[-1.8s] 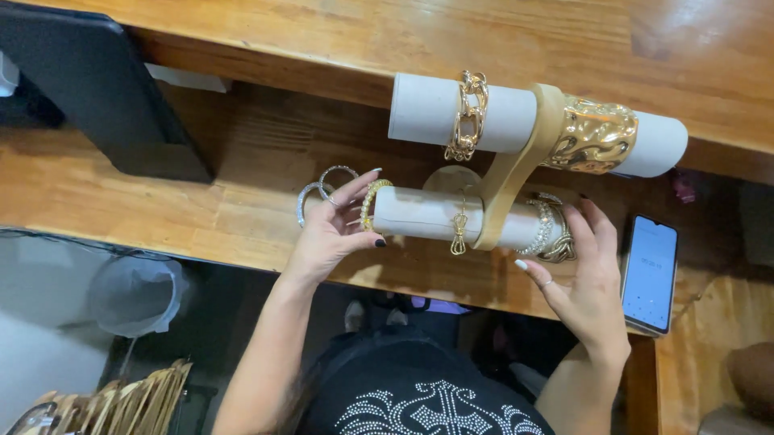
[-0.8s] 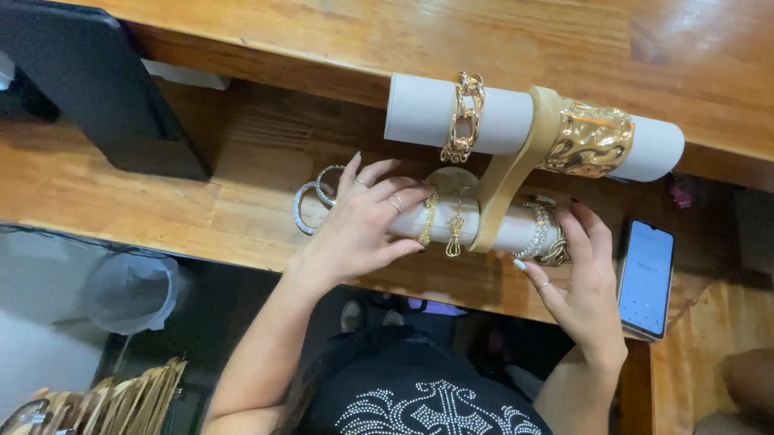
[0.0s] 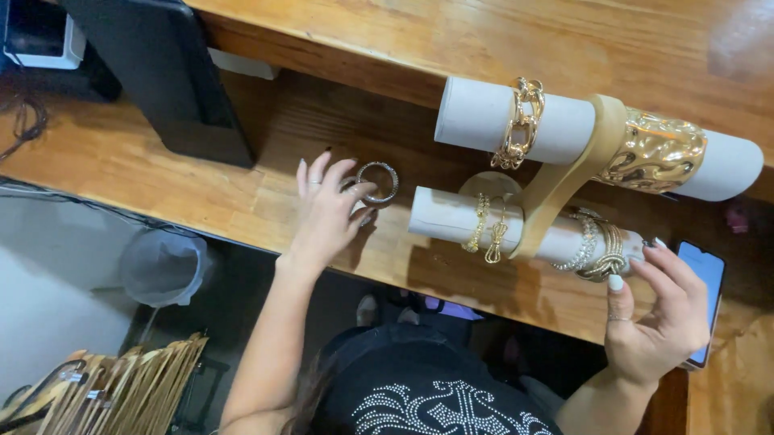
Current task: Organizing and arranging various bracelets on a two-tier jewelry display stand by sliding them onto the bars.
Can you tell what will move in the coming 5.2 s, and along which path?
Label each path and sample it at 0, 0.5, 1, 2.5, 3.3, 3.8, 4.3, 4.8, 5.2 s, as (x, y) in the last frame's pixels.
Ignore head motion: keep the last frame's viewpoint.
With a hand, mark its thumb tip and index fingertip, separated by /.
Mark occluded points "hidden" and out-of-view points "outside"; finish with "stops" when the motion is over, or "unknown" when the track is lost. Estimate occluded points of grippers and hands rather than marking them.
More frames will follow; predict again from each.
multi-row rhinestone bangle: (376, 182) (377, 152) (442, 97) (496, 115) stops
thick curved rhinestone cuff: hidden hidden hidden hidden outside (742, 185) (728, 170) stops
left hand: (369, 208)/(372, 186) (365, 164)/(362, 167) (437, 112)/(424, 109) (499, 160)/(510, 62) (460, 145)/(486, 79) (458, 146)/(486, 79) (463, 146)/(493, 76) (364, 206)/(345, 158) (366, 225)/(353, 174)
right hand: (619, 273)/(636, 261) (640, 285)/(649, 275) (689, 216)/outside (579, 258)/(595, 223) outside (698, 221)/outside (662, 215)/(771, 121) (679, 305)/(752, 265) (635, 307)/(694, 271)

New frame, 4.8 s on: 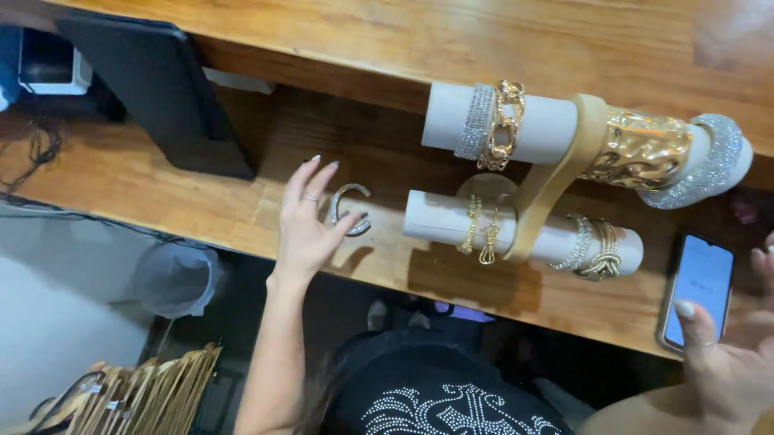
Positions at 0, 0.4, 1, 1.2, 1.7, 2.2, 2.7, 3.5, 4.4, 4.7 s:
thin silver open cuff: (348, 210) (350, 203) (403, 212) (408, 212) (413, 210) (444, 207) (444, 207) (444, 207) (444, 207) (420, 209)
gold knot bracelet: (605, 250) (605, 250) (605, 250) (605, 250) (605, 250) (605, 250) (608, 253) (643, 252) (641, 209) (641, 209)
left hand: (359, 213)/(337, 166) (364, 230)/(350, 181) (406, 256)/(380, 169) (407, 254)/(388, 168) (414, 255)/(422, 184) (404, 262)/(400, 170) (461, 252)/(481, 216) (442, 249)/(474, 203) (412, 271)/(397, 179) (420, 258)/(429, 193)
right hand: (675, 301)/(747, 258) (629, 304)/(687, 266) (584, 293)/(636, 251) (577, 291)/(628, 246) (571, 285)/(613, 248) (576, 291)/(635, 250) (575, 276)/(608, 230) (605, 268)/(651, 240) (564, 307)/(655, 246) (541, 276)/(588, 222)

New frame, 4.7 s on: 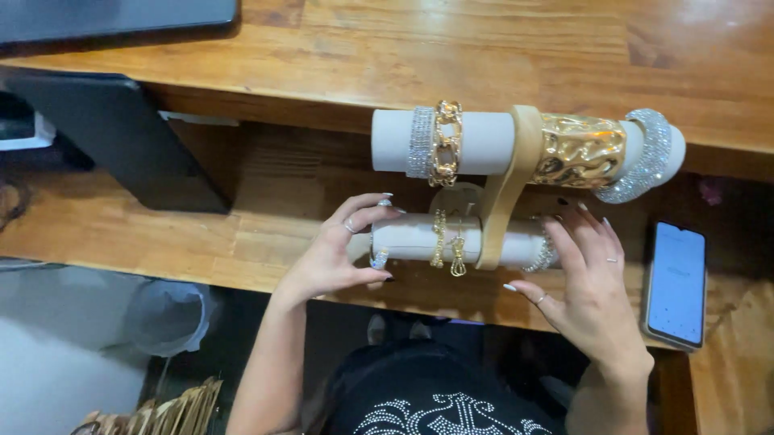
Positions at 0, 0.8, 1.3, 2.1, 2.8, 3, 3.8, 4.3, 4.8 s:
multi-row rhinestone bangle: (421, 143) (421, 143) (421, 143) (404, 138) (322, 155) (318, 188) (354, 207) stops
thick curved rhinestone cuff: (648, 157) (648, 157) (648, 157) (733, 205) (557, 209) stops
thin silver open cuff: (379, 234) (350, 238) stops
pearl and crystal bracelet: (544, 247) (544, 247) (544, 247) (544, 247) (544, 247) (544, 247) (545, 245) (542, 255) (609, 254)
left hand: (393, 277)/(395, 213) (361, 261)/(351, 216) (405, 210)/(379, 130) (396, 178)/(412, 106) (341, 185)/(310, 118) (339, 213)/(302, 158) (329, 217)/(316, 191) (447, 263)/(455, 222) (438, 255)/(447, 221)
right hand: (514, 282)/(549, 226) (514, 279)/(542, 232) (597, 216)/(705, 110) (659, 218)/(751, 150) (588, 234)/(608, 217) (578, 235)/(595, 219) (516, 278)/(553, 226) (523, 272)/(544, 227) (589, 275)/(613, 225)

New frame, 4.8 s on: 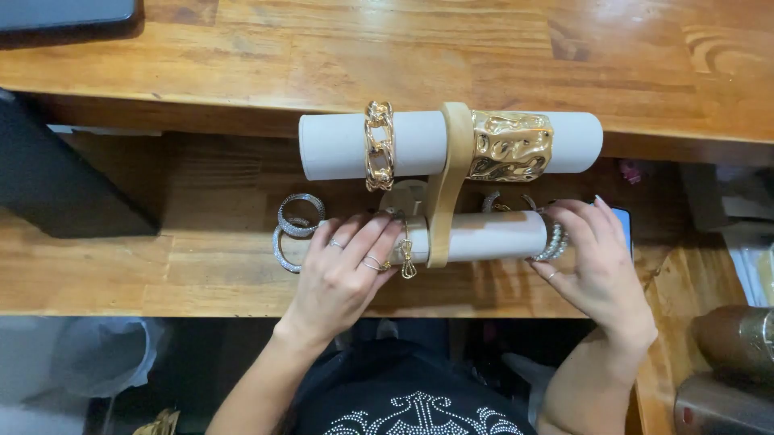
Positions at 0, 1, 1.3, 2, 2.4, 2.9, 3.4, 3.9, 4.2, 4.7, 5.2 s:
gold beaded bracelet: (387, 251) (368, 248) (317, 254) (302, 240) stops
pearl and crystal bracelet: (553, 239) (500, 274) stops
wide hammered gold cuff: (510, 146) (510, 146) (510, 146) (510, 146) (510, 146) (547, 146) (631, 231) (559, 255) stops
thin gold bow bangle: (406, 250) (406, 250) (406, 250) (406, 250) (406, 250) (406, 250) (406, 250) (406, 250) (409, 239) (364, 256) (246, 240)
left hand: (392, 258)/(396, 224) (370, 268)/(370, 228) (331, 268)/(317, 231) (327, 277)/(283, 213) (414, 288)/(399, 257) (348, 244)/(375, 218) (380, 272)/(355, 227) (413, 278)/(390, 238) (415, 256)/(415, 237) (375, 259)/(364, 231) (273, 253)/(239, 224)
right hand: (536, 262)/(554, 212) (513, 289)/(556, 258) (489, 263)/(499, 231) (481, 268)/(503, 230) (537, 230)/(596, 190) (548, 174)/(563, 117) (586, 236)/(661, 221) (524, 250)/(578, 242) (528, 260)/(602, 248) (434, 268)/(429, 246) (440, 268)/(429, 242)

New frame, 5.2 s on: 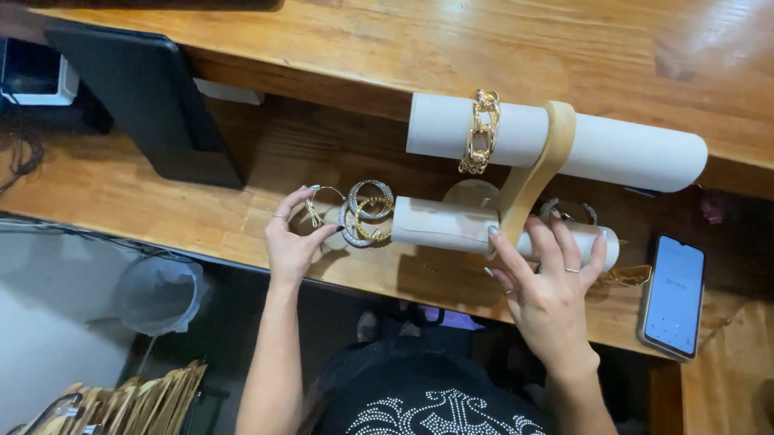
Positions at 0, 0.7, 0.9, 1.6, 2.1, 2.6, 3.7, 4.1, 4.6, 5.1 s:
pearl and crystal bracelet: (573, 275) (573, 275) (573, 275) (573, 275) (573, 275) (573, 275) (547, 290) (646, 272) (612, 251) (604, 253)
chunky gold chain bracelet: (480, 132) (480, 132) (483, 139) (393, 139) (333, 127) (319, 171) (330, 185) stops
left hand: (338, 225)/(314, 193) (458, 206)/(452, 138) (474, 164)/(502, 108) (397, 153)/(393, 116) (336, 142)/(324, 110) (330, 184)/(299, 169) (372, 214)/(317, 166) (412, 238)/(395, 198) (427, 240)/(404, 195) (429, 237)/(406, 194)
right hand: (498, 267)/(494, 238) (496, 265)/(494, 238) (502, 263)/(494, 239) (503, 261)/(487, 244) (515, 265)/(500, 243) (503, 257)/(493, 238) (561, 315)/(551, 294) (636, 292)/(643, 289) (604, 268)/(636, 254) (608, 267)/(609, 231)

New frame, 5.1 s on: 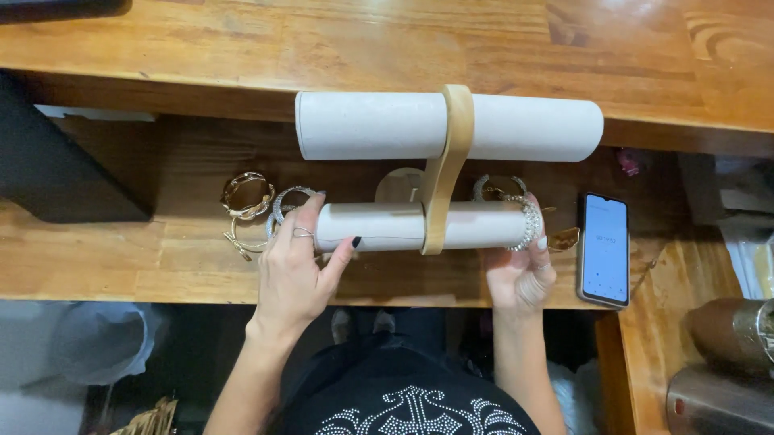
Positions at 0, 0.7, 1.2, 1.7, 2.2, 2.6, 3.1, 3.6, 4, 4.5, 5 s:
gold beaded bracelet: (299, 230) (299, 230) (299, 230) (299, 230) (299, 230) (299, 230) (303, 231) (283, 212) (302, 219) (312, 211) (335, 221)
thick curved rhinestone cuff: (499, 190) (499, 190) (499, 190) (500, 186) (536, 181) (530, 217) (527, 223) (531, 228) (539, 228) (514, 227) (502, 225)
pearl and crystal bracelet: (526, 224) (464, 226) stops
left hand: (353, 238)/(321, 196) (354, 240)/(318, 191) (311, 256)/(301, 269) (329, 254)/(308, 211) (321, 252)/(296, 215) (297, 260)/(281, 217) (311, 257)/(300, 217) (267, 222)/(266, 220) (291, 223)/(286, 220) (334, 233)/(303, 195) (325, 235)/(327, 204)
right hand: (533, 236)/(533, 198) (491, 235)/(486, 207) (575, 231)/(584, 233) (525, 210)/(520, 206) (554, 189)/(553, 184) (550, 243)/(553, 235) (532, 253)/(543, 246) (530, 265)/(555, 196) (519, 262)/(545, 193) (493, 269)/(520, 197) (476, 263)/(515, 192)

